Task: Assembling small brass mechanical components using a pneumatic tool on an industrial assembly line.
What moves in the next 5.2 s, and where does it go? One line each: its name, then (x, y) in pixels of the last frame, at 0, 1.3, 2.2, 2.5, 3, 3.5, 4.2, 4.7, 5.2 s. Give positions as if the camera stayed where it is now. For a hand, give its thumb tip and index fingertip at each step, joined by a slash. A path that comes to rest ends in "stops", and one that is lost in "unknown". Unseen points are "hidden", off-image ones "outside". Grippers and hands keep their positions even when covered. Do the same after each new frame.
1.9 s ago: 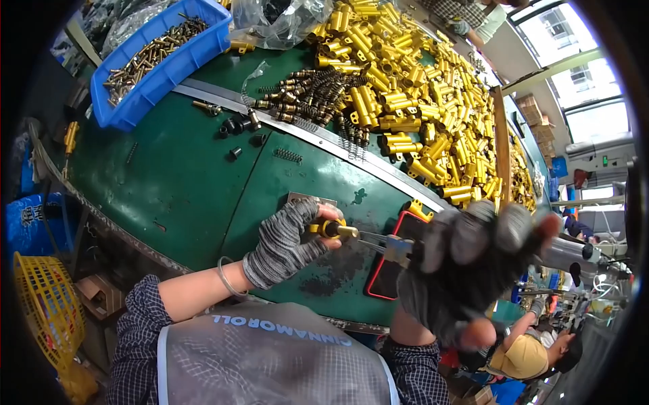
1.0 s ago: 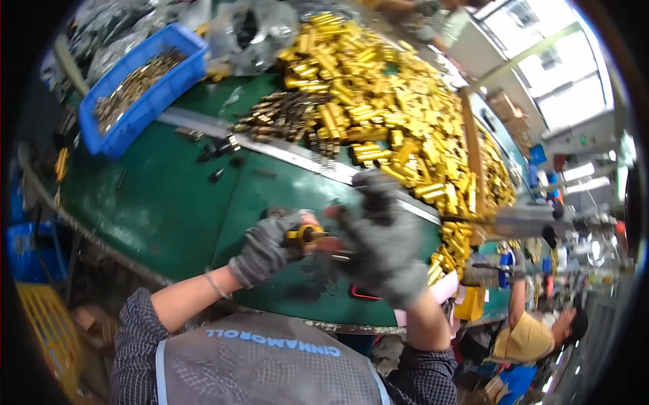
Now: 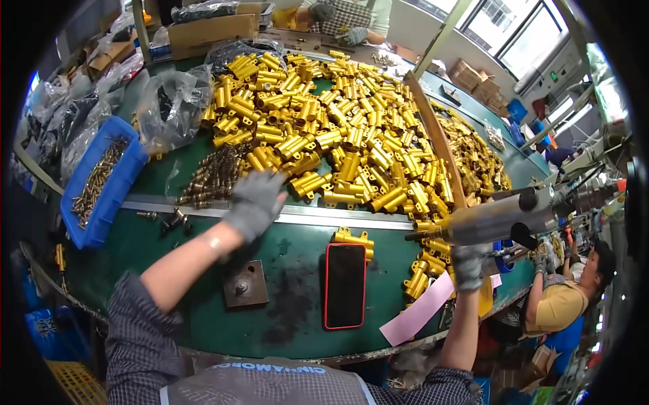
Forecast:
black-handled snap ring pliers: hidden (248, 258) (287, 200) (300, 182) (269, 274) (301, 247) (332, 269) (341, 272) (344, 276)
gold cylinder housing: hidden (233, 275) (242, 289) (238, 288) (242, 291) (248, 287) (235, 284) stops
piston with spring: hidden hidden hidden (280, 199) (247, 290) hidden hidden hidden hidden
left hand: (283, 197)/(281, 179) (212, 285)/(212, 265) (249, 299)/(243, 278) (244, 297)/(238, 274) (249, 298)/(245, 276) (250, 284)/(253, 279) (121, 189)/(112, 179) (115, 198)/(109, 191) (97, 187)/(95, 189)
right hand: (451, 230)/(457, 220) (247, 276)/(242, 249) (280, 191)/(286, 177) (271, 204)/(279, 183) (249, 294)/(240, 271) (275, 272)/(284, 238) (313, 282)/(323, 259) (317, 284)/(326, 263) (318, 282)/(323, 266)

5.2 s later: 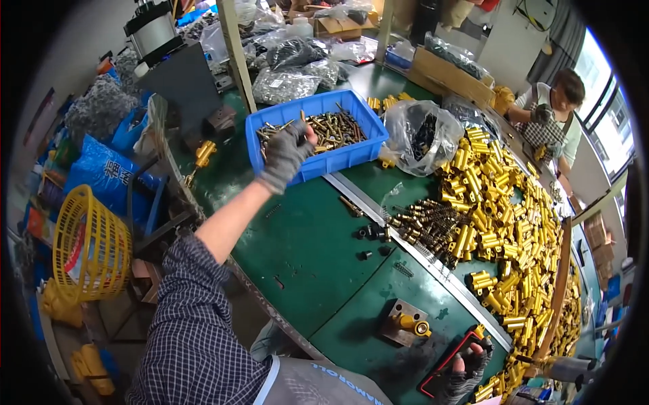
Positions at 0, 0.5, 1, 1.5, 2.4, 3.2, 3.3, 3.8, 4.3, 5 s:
black-handled snap ring pliers: (477, 359) (473, 357) (471, 366) (473, 354) (467, 314) (476, 317) (480, 318) (478, 314) (446, 318) (430, 331)
brass push rod: hidden hidden hidden (323, 205) (441, 315) (448, 312) (454, 312) (444, 317) (427, 313) (423, 312)
left hand: (316, 141)/(310, 140) (308, 147)/(313, 124) (302, 142)/(300, 138) (318, 217)/(323, 212) (431, 322)/(444, 301) (428, 322)/(440, 302) (434, 324)/(444, 306) (428, 304)/(436, 296) (417, 328)/(426, 305) (426, 324)/(426, 315)
right hand: (457, 354)/(468, 345) (454, 358)/(474, 342) (454, 365)/(475, 349) (452, 361)/(467, 347) (443, 315)/(447, 305) (447, 315)/(459, 306) (448, 316)/(460, 307) (449, 312)/(462, 307) (424, 322)/(437, 310) (411, 331)/(428, 320)

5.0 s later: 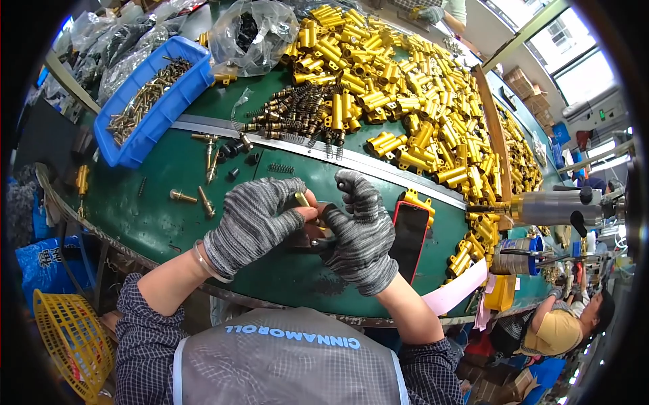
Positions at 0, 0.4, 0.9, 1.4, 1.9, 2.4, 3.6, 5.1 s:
black-handled snap ring pliers: (335, 221) (336, 221) (371, 217) (354, 214) (351, 198) (352, 182) (354, 231) (351, 221)
left hand: (314, 214)/(311, 204) (316, 218)/(311, 206) (318, 218)/(311, 209) (319, 217)/(311, 206) (312, 218)/(313, 206) (299, 221)/(297, 204) (315, 228)/(328, 198) (335, 247)/(325, 231)
right hand: (312, 229)/(323, 208) (319, 233)/(324, 197) (417, 234)/(435, 114) (379, 257)/(399, 107) (331, 229)/(365, 92) (301, 188)/(340, 99) (309, 276)/(293, 195) (331, 240)/(331, 215)

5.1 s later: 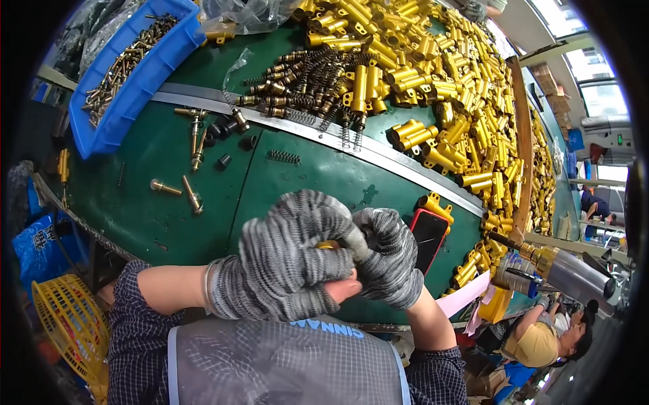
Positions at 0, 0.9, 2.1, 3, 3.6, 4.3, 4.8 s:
black-handled snap ring pliers: (367, 241) (365, 256) (405, 287) (359, 394) (379, 275) (522, 259) (488, 265)
gold cylinder housing: (328, 247) (317, 247) (320, 245) (329, 242) (327, 243) (491, 241) hidden
brass push rod: hidden (342, 272) (331, 249) (328, 240) (326, 243) hidden hidden
left hand: (350, 299)/(339, 277) (235, 170)/(235, 157) (326, 255)/(319, 239) (329, 257)/(326, 233) (340, 260)/(332, 227) (221, 135)/(220, 126) (345, 86)/(355, 74)
right hand: (340, 260)/(345, 233) (346, 261)/(347, 250) (465, 338)/(516, 213) outside/(486, 394) (346, 264)/(363, 241) (521, 245)/(521, 240) (474, 250)/(482, 244)

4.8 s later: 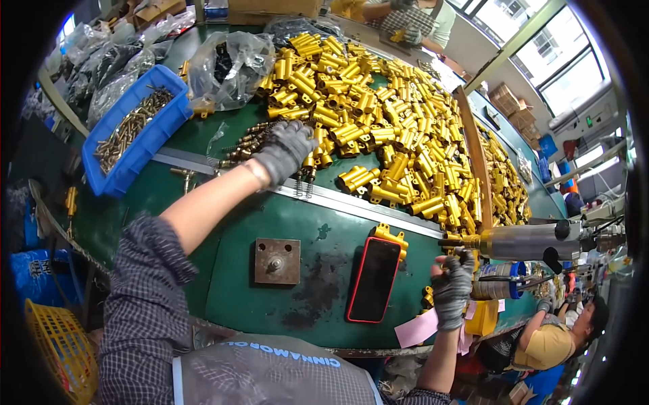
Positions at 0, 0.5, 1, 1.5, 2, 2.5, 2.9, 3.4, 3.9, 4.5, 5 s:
black-handled snap ring pliers: (451, 275) (372, 252) (282, 211) (238, 175) (336, 185) (387, 231) (300, 264) (352, 265) (366, 268) (321, 257) (270, 277)
gold cylinder housing: (320, 144) (327, 156) (224, 246) (227, 230) (244, 239) (292, 259) (289, 266) (294, 264) (284, 257) (271, 261) (273, 260)
piston with spring: hidden hidden hidden hidden (294, 196) (331, 247) (286, 267) hidden hidden hidden hidden
brass push rod: (185, 235) (185, 235) (185, 235) (185, 235) (185, 235) (185, 235) (185, 235) (185, 235) (187, 231) (254, 246) hidden
left hand: (301, 148)/(308, 137) (319, 167)/(320, 138) (223, 239)/(223, 220) (241, 257)/(254, 244) (244, 248)/(245, 221) (281, 267)/(291, 245) (287, 276)/(296, 251) (292, 264)/(297, 263) (194, 230)/(181, 232) (247, 270)/(242, 262) (262, 281)/(258, 261)
right hand: (434, 265)/(440, 259) (359, 255)/(365, 235) (275, 224)/(275, 204) (229, 182)/(234, 166) (298, 195)/(314, 186) (351, 242)/(366, 237) (295, 281)/(293, 254) (316, 293)/(336, 260) (331, 291)/(349, 256) (289, 281)/(298, 251) (260, 274)/(263, 250)

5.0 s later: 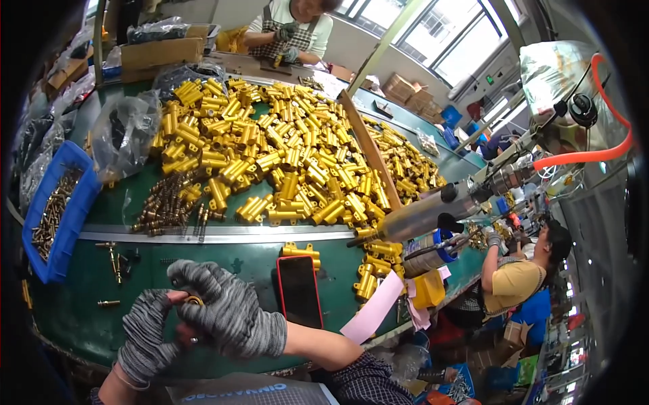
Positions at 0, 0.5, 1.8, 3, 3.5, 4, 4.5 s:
black-handled snap ring pliers: (193, 319) (264, 292) (222, 303) (253, 279) (225, 300) (204, 309) (197, 298)
left hand: (192, 325)/(182, 308) (186, 281)/(182, 278) (202, 304)/(186, 298) (197, 296)/(188, 293) (200, 299)/(189, 297) (206, 300)/(190, 292) (203, 301)/(196, 292)
right hand: (185, 318)/(178, 296) (238, 310)/(235, 274) (207, 315)/(206, 288) (234, 276)/(243, 226) (265, 293)/(273, 207) (196, 322)/(267, 219) (188, 311)/(229, 187)

